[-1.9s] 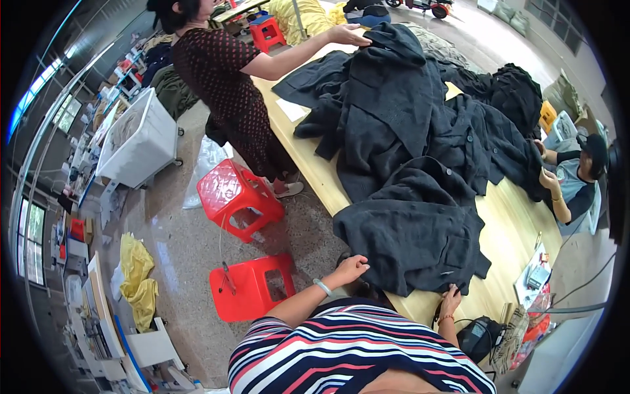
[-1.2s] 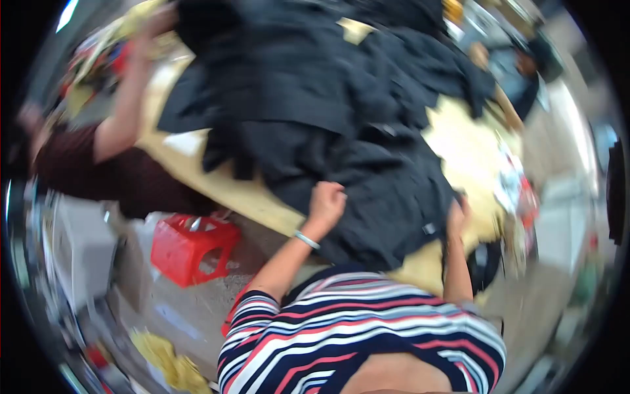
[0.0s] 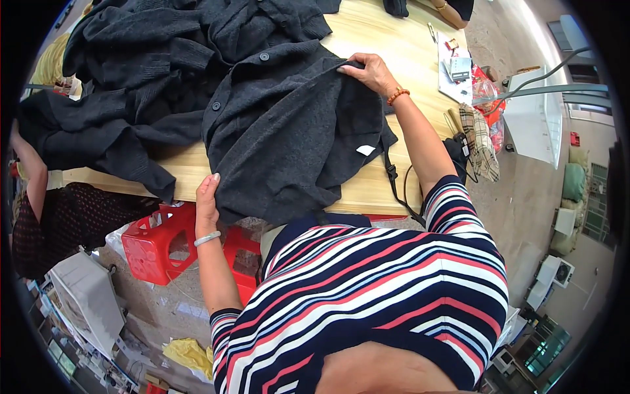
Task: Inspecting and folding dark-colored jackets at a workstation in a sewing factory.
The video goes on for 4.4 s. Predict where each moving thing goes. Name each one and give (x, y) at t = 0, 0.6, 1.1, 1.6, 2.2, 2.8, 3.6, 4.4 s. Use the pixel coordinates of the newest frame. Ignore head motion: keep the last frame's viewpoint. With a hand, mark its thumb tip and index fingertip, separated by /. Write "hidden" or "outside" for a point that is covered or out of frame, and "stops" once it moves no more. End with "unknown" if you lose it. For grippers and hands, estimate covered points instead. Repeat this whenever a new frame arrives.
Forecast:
dark gray buttoned cardigan: (290, 138) (285, 141) (286, 140) (286, 137) (277, 136) (272, 132) (292, 121) (300, 121)
left hand: (217, 175)/(222, 175) (193, 199)/(197, 200) (238, 162)/(227, 149) (236, 159)/(233, 157) (241, 133)/(241, 134) (264, 148)/(258, 140) (234, 115)/(226, 109) (245, 130)/(246, 130)
right hand: (342, 70)/(347, 68) (329, 73)/(337, 73) (325, 88)/(332, 79) (336, 72)/(336, 74) (270, 108)/(256, 93) (260, 141)/(256, 138) (247, 134)/(244, 131) (249, 133)/(247, 127)

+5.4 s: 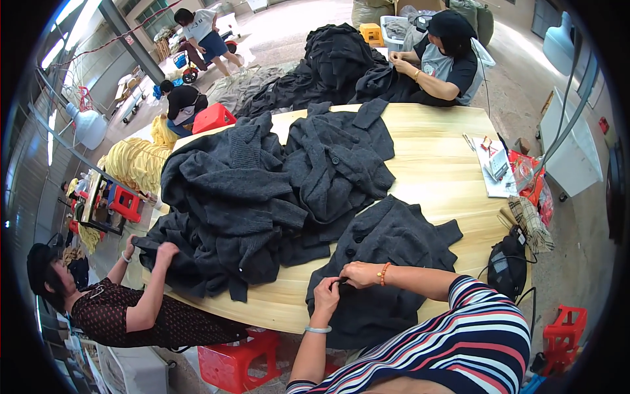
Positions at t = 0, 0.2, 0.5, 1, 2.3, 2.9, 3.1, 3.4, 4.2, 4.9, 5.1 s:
dark gray buttoned cardigan: (382, 266) (381, 268) (379, 273) (378, 266) (377, 270) (377, 268) (379, 270) (378, 268) (377, 273) stops
left hand: (337, 282)/(338, 279) (335, 284)/(337, 281) (320, 283)/(323, 281) (351, 250)/(346, 245) (352, 263)/(354, 260) (358, 243)/(356, 239) (358, 243)/(358, 241) (357, 244)/(357, 243) (362, 246)/(360, 244) (377, 247)/(376, 249) (377, 249)/(376, 251)
right hand: (349, 282)/(343, 279) (351, 284)/(343, 282) (356, 277)/(357, 272) (361, 262)/(361, 261) (366, 263)/(359, 261) (386, 242)/(385, 242) (383, 250)/(381, 248) (381, 251)/(379, 248) (381, 255)/(380, 252) stops

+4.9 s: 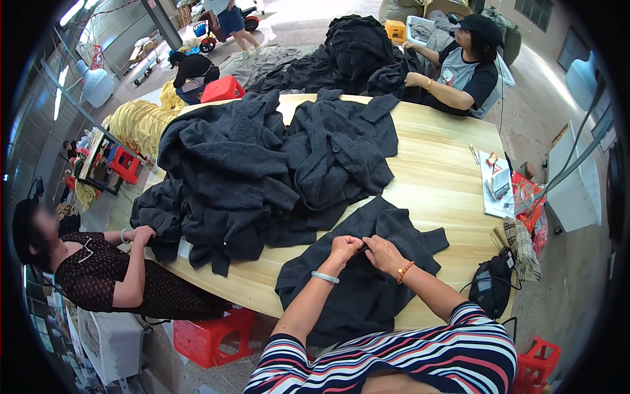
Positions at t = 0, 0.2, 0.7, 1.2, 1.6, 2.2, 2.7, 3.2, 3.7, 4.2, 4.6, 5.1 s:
dark gray buttoned cardigan: (356, 271) (357, 271) (358, 269) (358, 269) (358, 268) (356, 272) (366, 270) (356, 270) (359, 271) (366, 275) (374, 271) (368, 277)
left hand: (363, 241)/(362, 243) (363, 243)/(362, 245) (362, 245)/(361, 245) (362, 245)/(360, 247) (358, 249)/(361, 242) (355, 246)/(358, 246) (370, 239)/(369, 235) (374, 248)/(373, 246) (364, 232)/(364, 232) (364, 244)/(352, 236) (346, 229)/(351, 233) (356, 238)/(351, 231)
right hand: (368, 252)/(365, 240) (367, 253)/(363, 242) (366, 254)/(363, 242) (366, 255)/(363, 243) (367, 252)/(364, 244) (366, 252)/(365, 249) (392, 253)/(394, 252) (386, 257)/(387, 256) (383, 260)/(382, 257) (380, 273)/(379, 269) (374, 290)/(374, 287) (373, 308)/(369, 303)

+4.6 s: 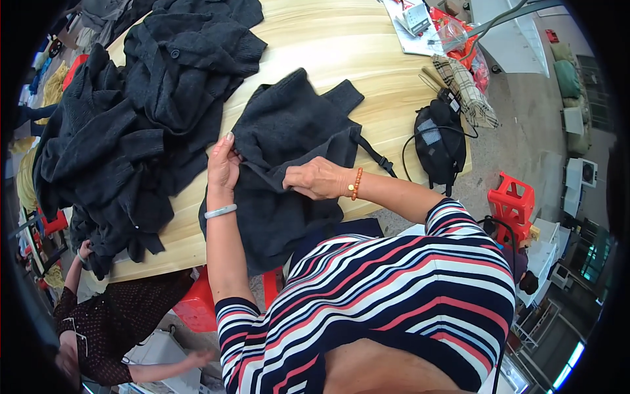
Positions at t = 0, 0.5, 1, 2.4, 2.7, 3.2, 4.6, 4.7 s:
dark gray buttoned cardigan: (283, 167) (283, 175) (281, 176) (263, 200) (267, 198) (274, 197) (296, 175) (297, 174)
left hand: (229, 135)/(236, 136) (250, 134)/(242, 129) (258, 146)/(247, 145) (268, 148)/(265, 149) (274, 159)/(273, 154) (285, 168)/(276, 165) (252, 200)/(241, 192) (241, 192)/(229, 185)
right hand: (295, 190)/(292, 187) (302, 213)/(295, 209) (302, 205)/(297, 199) (282, 147)/(267, 140) (287, 167)/(273, 157) (297, 166)/(287, 154) (281, 180)/(263, 174) (280, 182)/(264, 175)

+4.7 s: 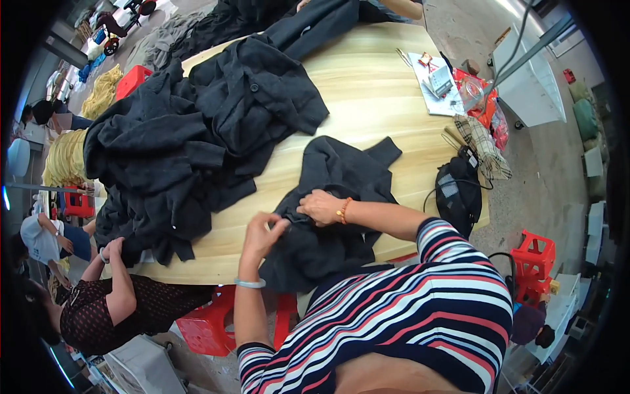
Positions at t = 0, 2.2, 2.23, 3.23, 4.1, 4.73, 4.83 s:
dark gray buttoned cardigan: (258, 97) (234, 89) (235, 87) (273, 149) (295, 173) (276, 101) (269, 138)
left hand: (282, 221)/(272, 213) (228, 180)/(221, 167) (225, 181)/(218, 168) (218, 167)/(216, 167) (255, 190)/(249, 195) (260, 187)/(251, 167) (237, 211)/(237, 202)
right hand: (316, 221)/(302, 212) (245, 106)/(229, 91) (241, 104)/(225, 89) (234, 223)/(245, 227) (291, 134)/(298, 128) outside (282, 60)/(272, 31)

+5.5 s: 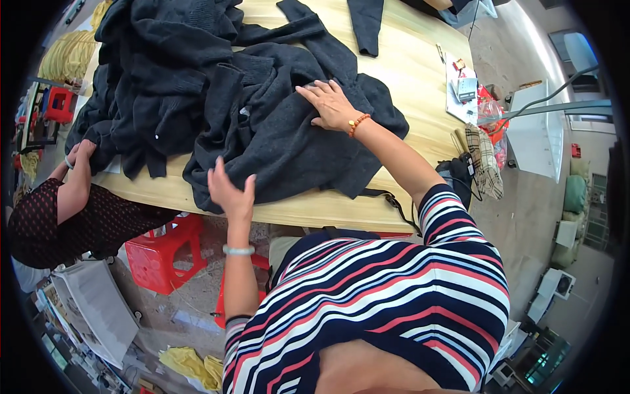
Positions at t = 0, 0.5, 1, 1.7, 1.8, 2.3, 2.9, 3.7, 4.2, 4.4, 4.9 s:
dark gray buttoned cardigan: (290, 123) (291, 137) (288, 139) (278, 146) (277, 147) (280, 152) (279, 156) (266, 147) (272, 143) (280, 133) (305, 126)
left hand: (250, 176)/(220, 159) (262, 239)/(261, 232) (293, 199)/(291, 192) (184, 256)/(182, 253) (202, 259)/(199, 254) (291, 217)/(290, 213) (224, 227)/(217, 222) (216, 217)/(207, 220) (220, 216)/(206, 207) (215, 214)/(208, 210) (152, 174)/(150, 169)
right hand: (313, 114)/(302, 89) (357, 206)/(358, 191) (307, 186)/(299, 175) (349, 171)/(348, 159) (345, 174)/(343, 160) (329, 193)/(323, 179) (337, 115)/(330, 110) (230, 157)/(230, 154) (228, 153)/(229, 147) (233, 141)/(238, 133) (363, 54)/(376, 48)

